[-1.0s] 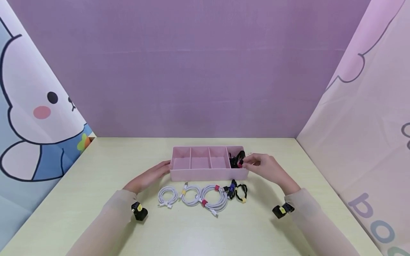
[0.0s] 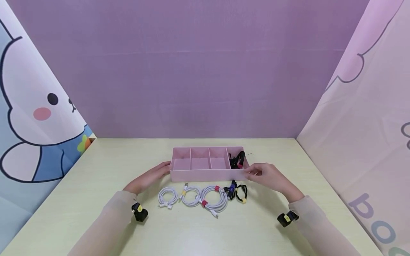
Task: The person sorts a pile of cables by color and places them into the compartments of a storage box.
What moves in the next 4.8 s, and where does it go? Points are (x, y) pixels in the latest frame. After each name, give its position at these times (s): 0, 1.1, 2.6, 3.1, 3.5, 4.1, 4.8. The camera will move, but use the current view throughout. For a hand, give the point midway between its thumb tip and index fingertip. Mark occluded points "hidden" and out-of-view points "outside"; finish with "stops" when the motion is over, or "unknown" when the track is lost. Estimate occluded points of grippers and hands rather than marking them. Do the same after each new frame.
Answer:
right hand: (245, 175) (244, 185) stops

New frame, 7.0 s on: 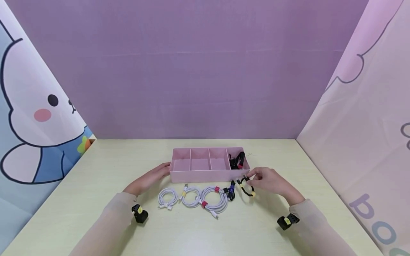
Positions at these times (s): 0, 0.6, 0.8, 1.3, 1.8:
black cable with yellow ties: (247, 186) (247, 184) (247, 182) (246, 179) (245, 174)
right hand: (246, 181) (246, 178) (246, 177) (246, 173) (246, 169)

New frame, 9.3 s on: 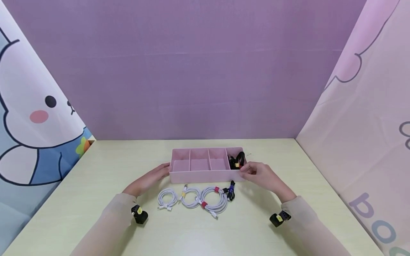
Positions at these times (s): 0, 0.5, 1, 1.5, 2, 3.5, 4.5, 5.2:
black cable with blue tie: (231, 191) (231, 191) (231, 191) (231, 191) (230, 190) (232, 187) (234, 180) (235, 178)
right hand: (240, 174) (238, 180) (235, 187) (232, 191) (230, 192) (231, 189) (234, 181) (234, 179)

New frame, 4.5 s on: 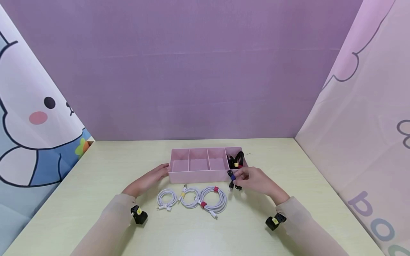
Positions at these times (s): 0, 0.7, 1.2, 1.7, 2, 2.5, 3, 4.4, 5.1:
black cable with blue tie: (233, 180) (234, 178) (235, 173) (236, 168) (237, 165) (238, 162) (238, 159) (238, 155) (236, 155)
right hand: (233, 181) (234, 179) (234, 173) (235, 170) (237, 166) (237, 164) (238, 161) (237, 156) (235, 156)

